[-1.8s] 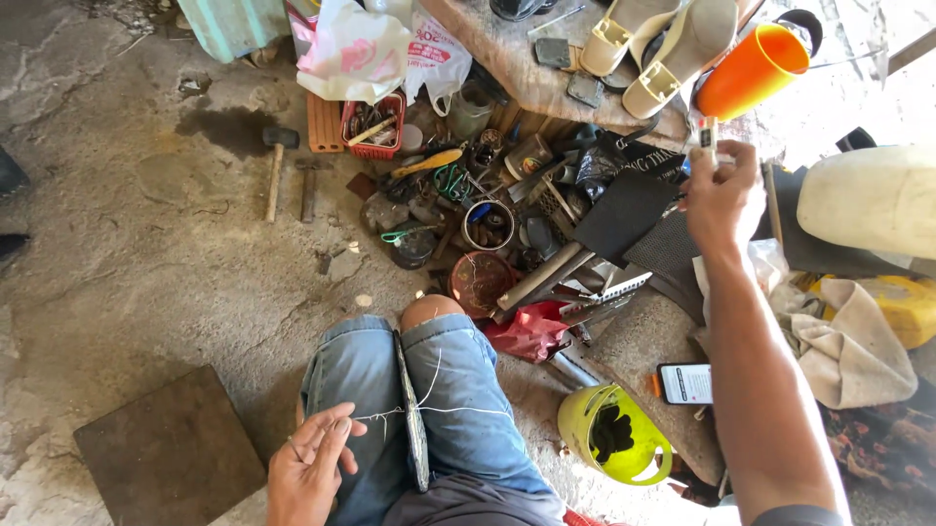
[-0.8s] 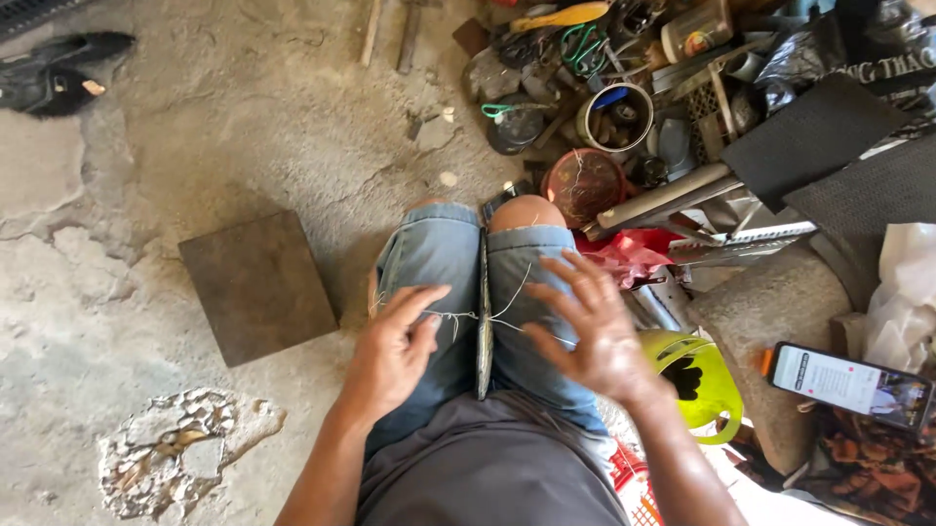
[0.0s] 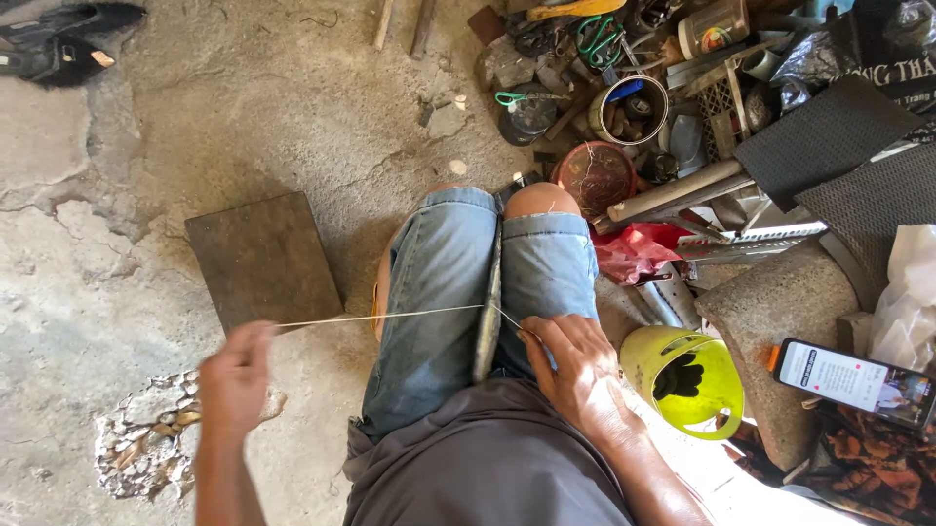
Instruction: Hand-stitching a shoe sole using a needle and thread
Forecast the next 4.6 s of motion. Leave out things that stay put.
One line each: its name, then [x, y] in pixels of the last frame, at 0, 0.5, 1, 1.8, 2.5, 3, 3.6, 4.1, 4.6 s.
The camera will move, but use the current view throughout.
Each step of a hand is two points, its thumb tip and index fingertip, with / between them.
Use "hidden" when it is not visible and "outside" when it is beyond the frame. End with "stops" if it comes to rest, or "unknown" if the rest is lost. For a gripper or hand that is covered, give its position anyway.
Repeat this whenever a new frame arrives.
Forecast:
black shoe sole with white stitching: [490, 314] [490, 314] [490, 314] [538, 277] [559, 284] [556, 276] [558, 275] [542, 273] [527, 281]
stitching awl needle: [278, 332] hidden hidden hidden [371, 257] [551, 268] [564, 271] [533, 273] [528, 277]
white thread: [417, 313] [451, 314] [435, 319] [457, 304] [486, 261] [506, 198] stops
left hand: [268, 343]/[275, 329] [154, 364]/[170, 375] [458, 326]/[457, 284] [405, 342]/[420, 330] [401, 283]/[388, 258] [518, 302]/[543, 264] [531, 303]/[561, 266] [495, 303]/[529, 268] [490, 300]/[528, 273]
right hand: [526, 337]/[524, 328] [677, 361]/[674, 354] [634, 369]/[615, 389] [573, 314]/[581, 277] [609, 306]/[605, 308] [602, 296]/[589, 298] [603, 296]/[588, 300] [556, 305]/[562, 280] [540, 317]/[547, 275]

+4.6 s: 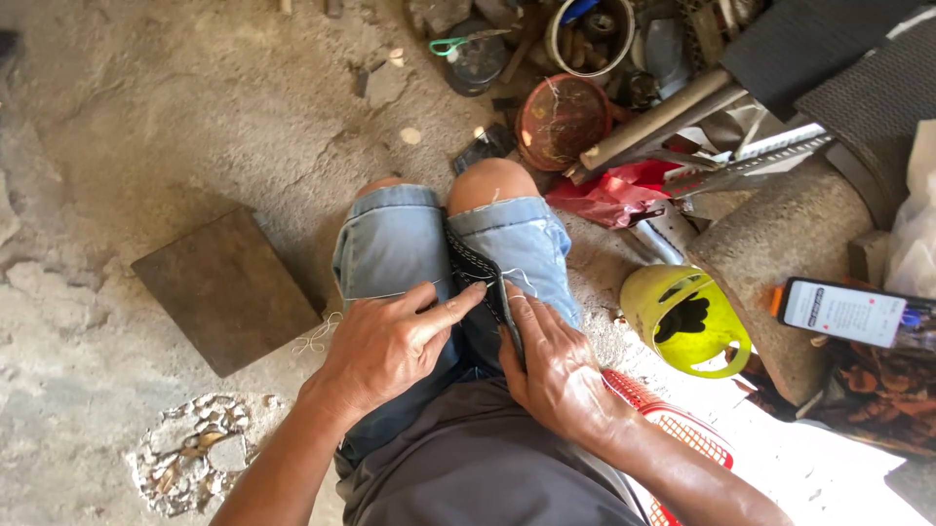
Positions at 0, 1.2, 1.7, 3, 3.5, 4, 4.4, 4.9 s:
black shoe sole with white stitching: [484, 292] [473, 317] [473, 317] [490, 302] [501, 287] [499, 278] [498, 277] [496, 295]
stitching awl needle: [484, 288] [463, 289] [458, 295] [482, 306] [486, 281] [494, 286] [490, 293] [433, 269]
white thread: [366, 300] [366, 300] [466, 297] [373, 299] [376, 296] [456, 287] stops
left hand: [447, 321]/[482, 285] [429, 307]/[450, 295] [459, 310]/[448, 302] [491, 308]/[466, 260] [495, 288]/[486, 280] [469, 320]/[482, 279] [465, 321]/[472, 288] [426, 311]/[423, 263]
right hand: [503, 331]/[504, 283] [499, 303]/[500, 283] [496, 296]/[486, 283] [489, 383]/[513, 294] [629, 289]/[614, 307] [550, 301]/[545, 291] [557, 294]/[546, 297] [557, 296]/[545, 299]

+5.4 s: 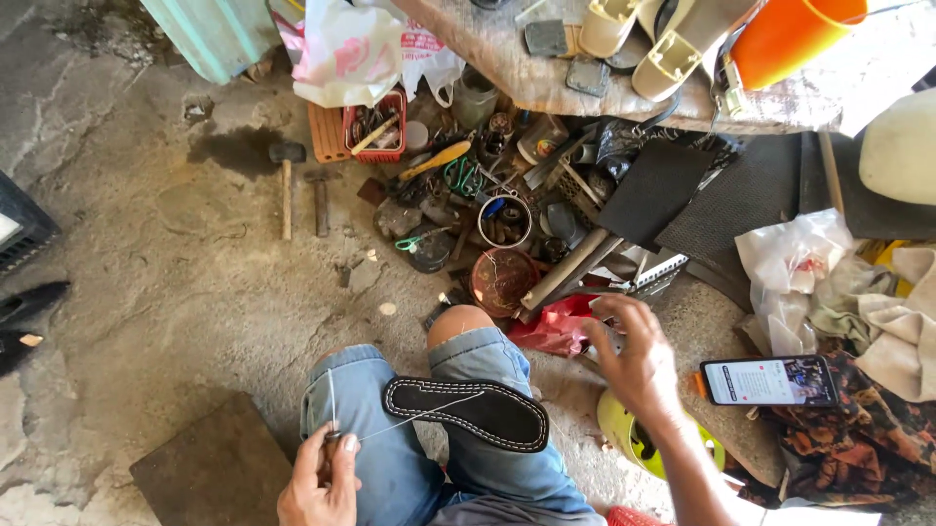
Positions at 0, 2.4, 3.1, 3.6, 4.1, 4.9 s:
stitching awl needle: [332, 416] hidden hidden outside [304, 504] hidden
tin can of tools: [503, 222] [503, 215] [508, 266] [502, 251] [509, 261] [512, 256]
right hand: [587, 325]/[598, 306] [516, 223]/[533, 212] [508, 249]/[504, 239] [525, 224]/[525, 227] [515, 257]/[511, 258] [541, 255]/[536, 245]

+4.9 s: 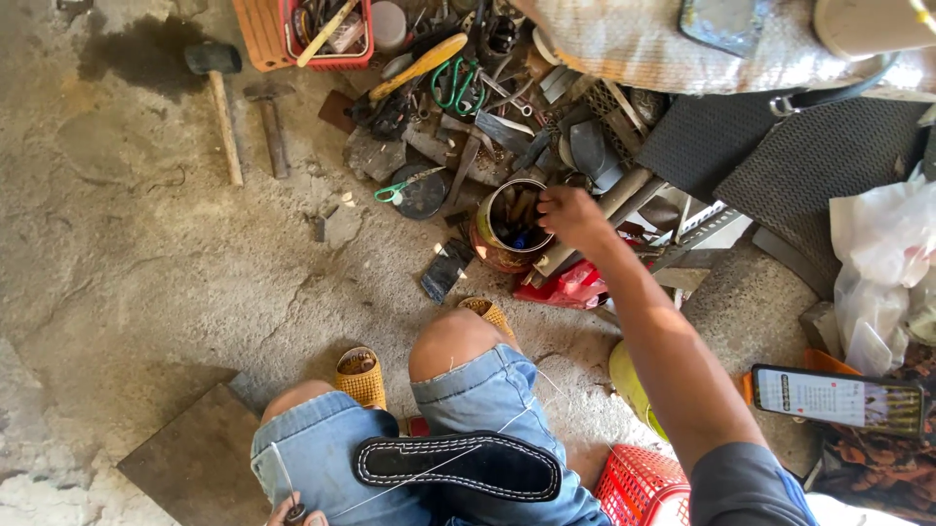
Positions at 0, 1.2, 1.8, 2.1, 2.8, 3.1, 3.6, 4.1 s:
black shoe sole with white stitching: [458, 465] [458, 465] [458, 465] [458, 465] [458, 465] [446, 466] [418, 475] [486, 488]
stitching awl needle: hidden [311, 490] [333, 444] [334, 413] [301, 367] [258, 477] outside outside
right hand: [551, 215]/[546, 197] [517, 208]/[525, 219] [516, 212]/[528, 199] [513, 235]/[522, 198] [496, 440]/[490, 383] outside/[498, 456] outside/[483, 477] outside/[548, 501]

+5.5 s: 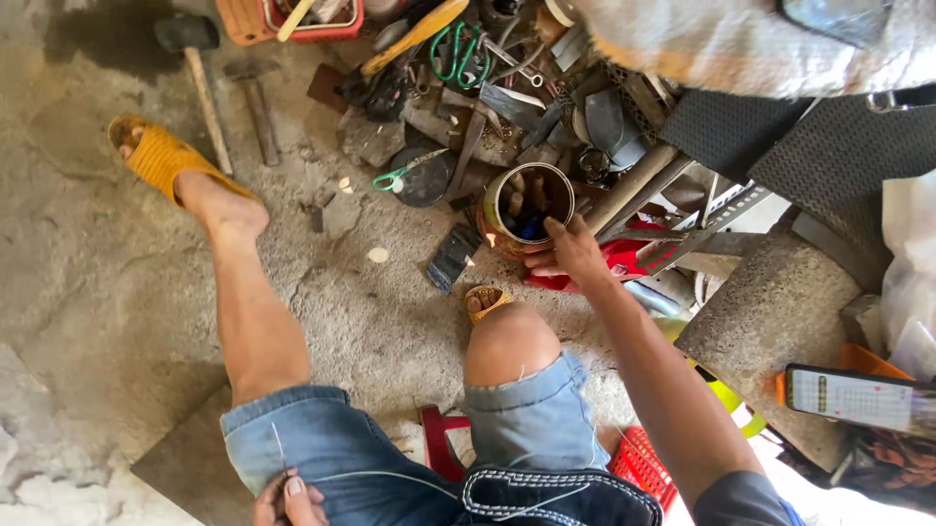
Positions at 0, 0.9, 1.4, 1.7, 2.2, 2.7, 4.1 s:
stitching awl needle: [284, 459] [289, 462] [292, 463] outside [339, 520] outside hidden
tin can of tools: [528, 209] [315, 286] [302, 371] [318, 373] [302, 380] [330, 326] [342, 311]
left hand: [293, 483]/[293, 473] [291, 474]/[305, 465] [295, 474]/[313, 463] outside [363, 513]/[282, 443] [368, 518]/[315, 442] [372, 372]/[371, 359]
right hand: [550, 223]/[552, 220] [413, 345]/[360, 283] [396, 436]/[344, 364] [397, 431]/[361, 347] [389, 442]/[401, 334] [392, 359]/[389, 287] [387, 329]/[378, 269]

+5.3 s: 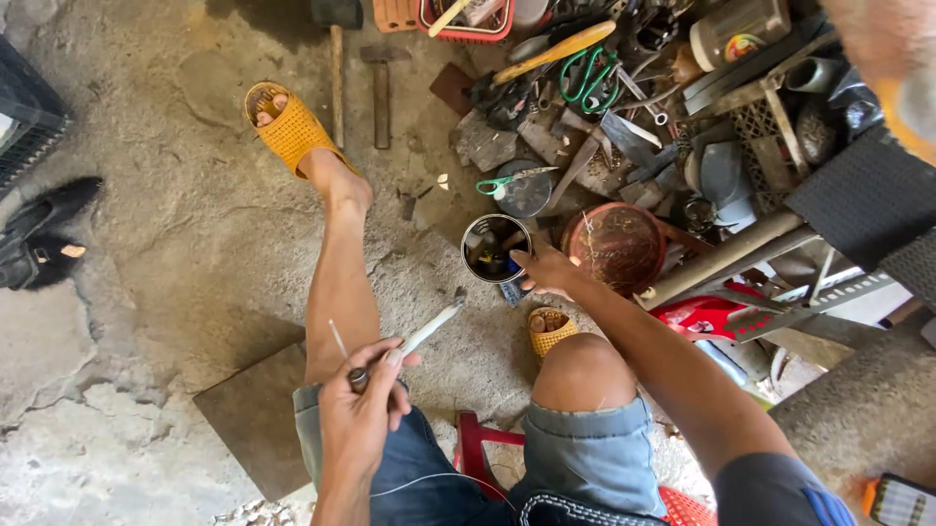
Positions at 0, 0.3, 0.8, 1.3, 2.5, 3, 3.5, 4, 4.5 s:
black shoe sole with white stitching: [588, 513] [588, 513] [588, 513] [588, 513] [588, 513] [588, 513] [588, 513] [612, 513] [614, 525]
stitching awl needle: [350, 364] [395, 390] [516, 494] [513, 518] [389, 480] [341, 441] [352, 442] outside outside
white wax stick: [429, 329] [484, 363] [558, 463] [540, 514] [673, 361] [631, 283] [609, 243] stops
left hand: [396, 359]/[402, 344] [445, 389]/[458, 374] outside/[508, 489] outside [395, 512]/[386, 495] [343, 461]/[347, 457] [355, 463]/[357, 459] outside outside
right hand: [513, 252]/[533, 225] [556, 330]/[547, 271] [572, 508]/[570, 491] outside [687, 406]/[686, 413] [622, 258]/[617, 239] [703, 401]/[684, 367] outside outside

